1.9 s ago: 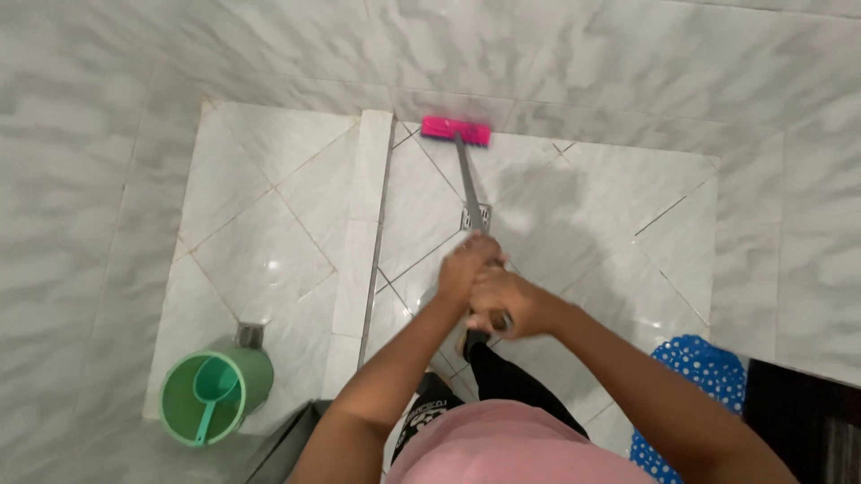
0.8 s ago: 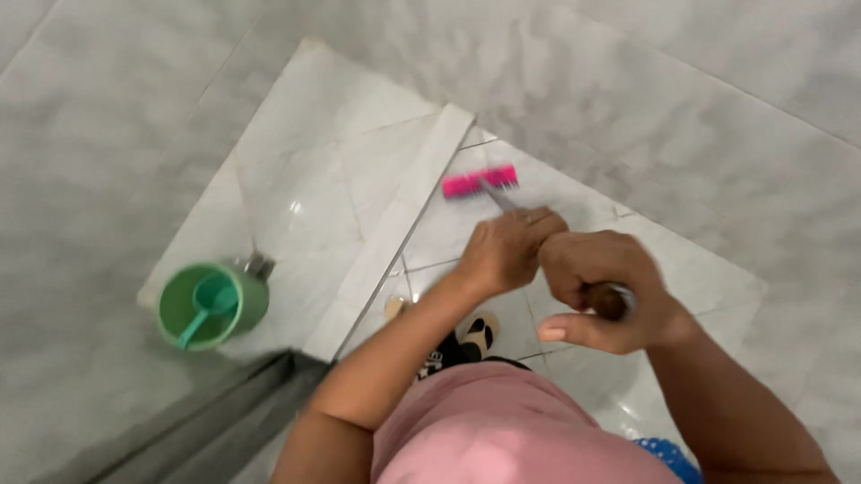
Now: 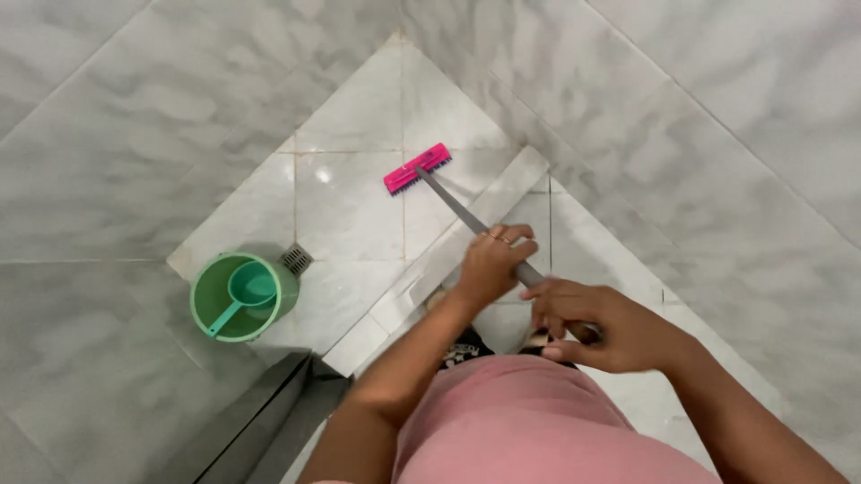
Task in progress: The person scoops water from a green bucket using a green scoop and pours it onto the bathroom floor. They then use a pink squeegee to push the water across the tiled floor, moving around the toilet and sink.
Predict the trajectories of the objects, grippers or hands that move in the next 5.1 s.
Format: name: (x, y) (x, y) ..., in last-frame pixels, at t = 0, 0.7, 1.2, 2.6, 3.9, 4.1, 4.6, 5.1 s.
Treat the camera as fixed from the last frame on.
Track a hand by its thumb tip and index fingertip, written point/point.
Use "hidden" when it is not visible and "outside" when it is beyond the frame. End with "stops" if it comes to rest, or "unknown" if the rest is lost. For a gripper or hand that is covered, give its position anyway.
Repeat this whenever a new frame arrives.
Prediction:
pink floor brush with long gray handle: (421, 171) (379, 117) (327, 171) (268, 171) (116, 192) (117, 187) (186, 137) (244, 154)
left hand: (515, 259)/(531, 251) (499, 172)/(483, 163) (460, 174)/(456, 169) (413, 130)/(403, 142) (213, 120)/(207, 134) (256, 108)/(254, 104) (238, 33)/(257, 52) (270, 60)/(289, 84)
right hand: (539, 351)/(564, 344) (511, 176)/(520, 183) (495, 158)/(507, 158) (395, 141)/(417, 143) (165, 89)/(181, 74) (233, 56)/(244, 54) outside outside

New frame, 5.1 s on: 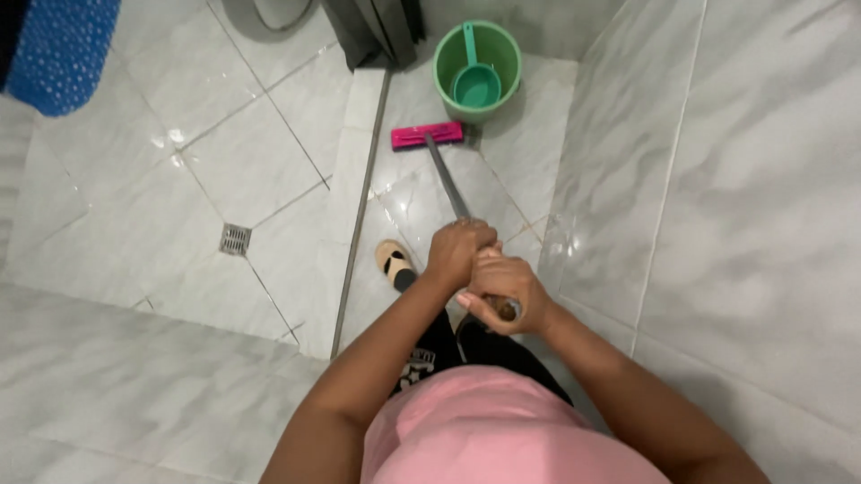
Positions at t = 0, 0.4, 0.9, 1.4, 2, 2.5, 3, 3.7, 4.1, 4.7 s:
pink floor brush with long gray handle: (429, 138) (392, 160) (378, 146) (369, 155) (365, 122) (349, 123) (201, 173) (247, 80) (215, 115) (133, 74)
left hand: (502, 252)/(486, 248) (477, 254)/(467, 255) (457, 253)/(456, 249) (446, 279)/(442, 278) (427, 276)/(420, 273) (414, 242)/(418, 237) (355, 260)/(333, 277) (408, 146)/(399, 152) (371, 167)/(373, 179) (303, 135)/(293, 140)
right hand: (460, 290)/(477, 305) (437, 305)/(456, 319) (411, 307)/(419, 308) (385, 339)/(397, 346) (358, 339)/(379, 339) (346, 296)/(362, 297) (214, 379)/(236, 380) (377, 183)/(390, 192) (378, 201)/(365, 193) (249, 145)/(259, 146)

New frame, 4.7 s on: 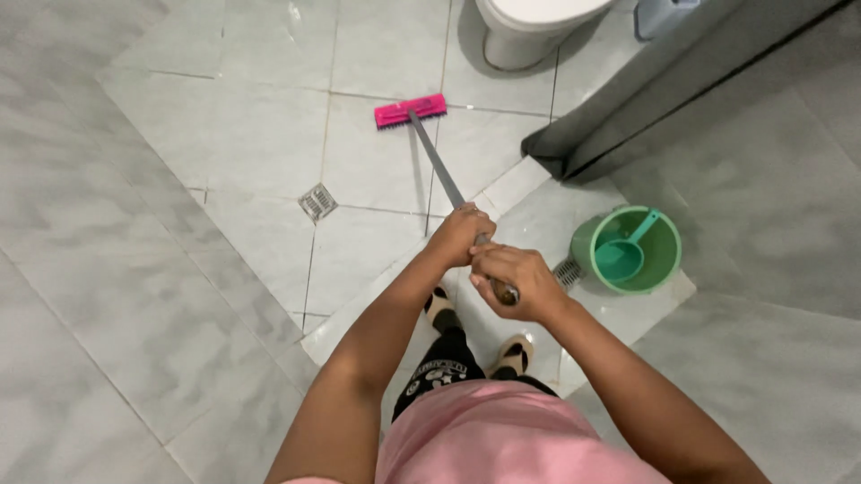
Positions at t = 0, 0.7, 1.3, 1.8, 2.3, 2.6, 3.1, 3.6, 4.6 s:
pink floor brush with long gray handle: (412, 114) (428, 158) (412, 261) (305, 347) (161, 242) (136, 259) (151, 222) (172, 214) (239, 221)
left hand: (491, 243)/(479, 242) (501, 299)/(504, 299) (531, 363)/(524, 354) (461, 390)/(462, 395) (322, 326)/(314, 315) (284, 329)/(292, 326) (305, 317)/(314, 318) (312, 319)/(321, 314) (385, 301)/(386, 302)
right hand: (475, 279)/(479, 280) (488, 363)/(500, 355) (535, 469)/(549, 468) outside (289, 406)/(286, 397) (261, 416)/(267, 404) (248, 406)/(280, 407) (272, 410)/(281, 402) (346, 412)/(351, 391)

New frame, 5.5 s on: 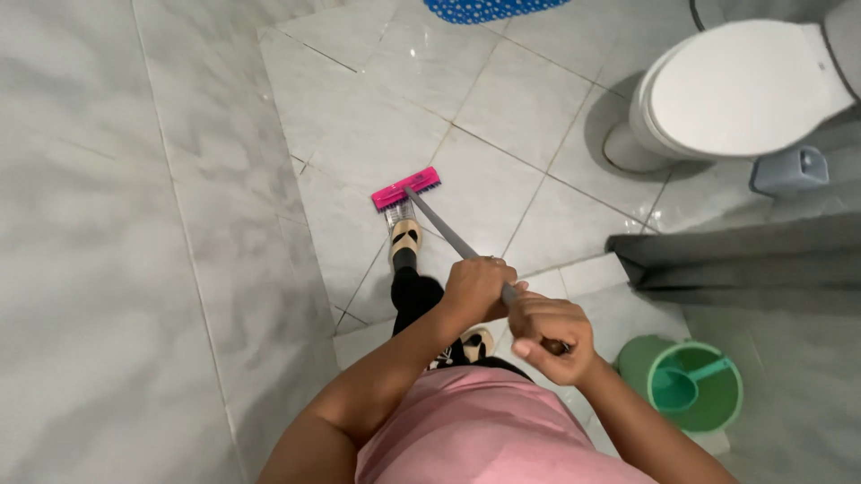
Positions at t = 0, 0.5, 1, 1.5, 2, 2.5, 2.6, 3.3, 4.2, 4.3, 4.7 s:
pink floor brush with long gray handle: (408, 191) outside outside outside outside outside outside (587, 240) (658, 161) (661, 166) (649, 193)
left hand: (517, 280)/(509, 294) (442, 85)/(436, 98) (440, 50)/(432, 55) (433, 36)/(432, 44) (410, 62)/(410, 73) (432, 62)/(430, 71) (456, 123)/(450, 119) (596, 404)/(600, 400) (569, 291)/(560, 286) (563, 300)/(561, 291) (583, 321)/(569, 306)
right hand: (512, 345)/(532, 358) (409, 31)/(427, 73) outside outside (373, 13)/(386, 51) (398, 33)/(411, 68) (430, 96)/(442, 130) (643, 444)/outside (533, 285)/(547, 308) (522, 303)/(531, 317) (542, 316)/(553, 334)

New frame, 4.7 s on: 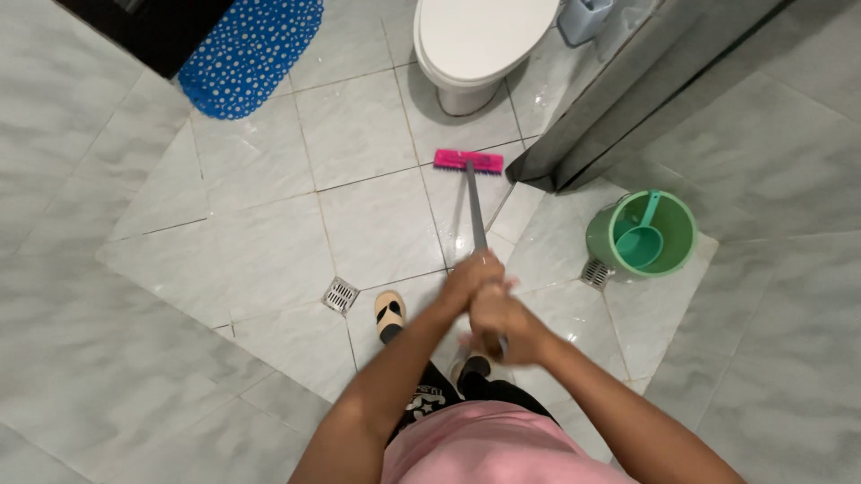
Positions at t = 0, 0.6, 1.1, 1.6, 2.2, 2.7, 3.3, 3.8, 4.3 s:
pink floor brush with long gray handle: (468, 164) (457, 165) (461, 171) (456, 190) (453, 195) (456, 217) (465, 201) (474, 184) (422, 209)
left hand: (514, 288)/(497, 284) (498, 269)/(500, 272) (512, 292)/(506, 299) (509, 300)/(507, 312) (512, 300)/(513, 303) (521, 315)/(520, 324) (512, 299)/(520, 298) (504, 283)/(509, 284) (480, 280)/(485, 280)
right hand: (464, 339)/(485, 343) (481, 339)/(494, 337) (504, 368)/(504, 361) (511, 388)/(527, 382) (513, 374)/(524, 368) (535, 393)/(538, 394) (523, 365)/(538, 359) (495, 343)/(515, 339) (482, 345)/(504, 345)

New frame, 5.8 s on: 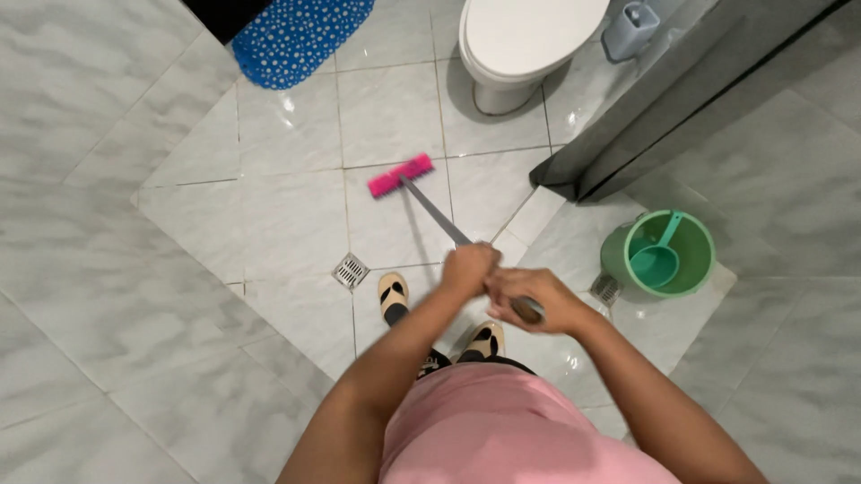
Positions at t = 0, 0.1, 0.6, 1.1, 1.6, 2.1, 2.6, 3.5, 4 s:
pink floor brush with long gray handle: (402, 179) (383, 165) (334, 167) (278, 148) (176, 169) (135, 220) (249, 234) (410, 317) (362, 448)
left hand: (486, 264)/(488, 267) (468, 258)/(471, 259) (424, 258)/(425, 262) (406, 216)/(409, 222) (311, 201)/(319, 210) (287, 256)/(295, 263) (414, 274)/(412, 269) (568, 348)/(567, 345) (506, 431)/(514, 432)
right hand: (492, 310)/(506, 313) (469, 305)/(485, 304) (423, 312)/(440, 305) (379, 257)/(396, 248) (270, 231)/(286, 227) (271, 296)/(277, 289) (394, 314)/(409, 304) (590, 438)/(606, 431) outside

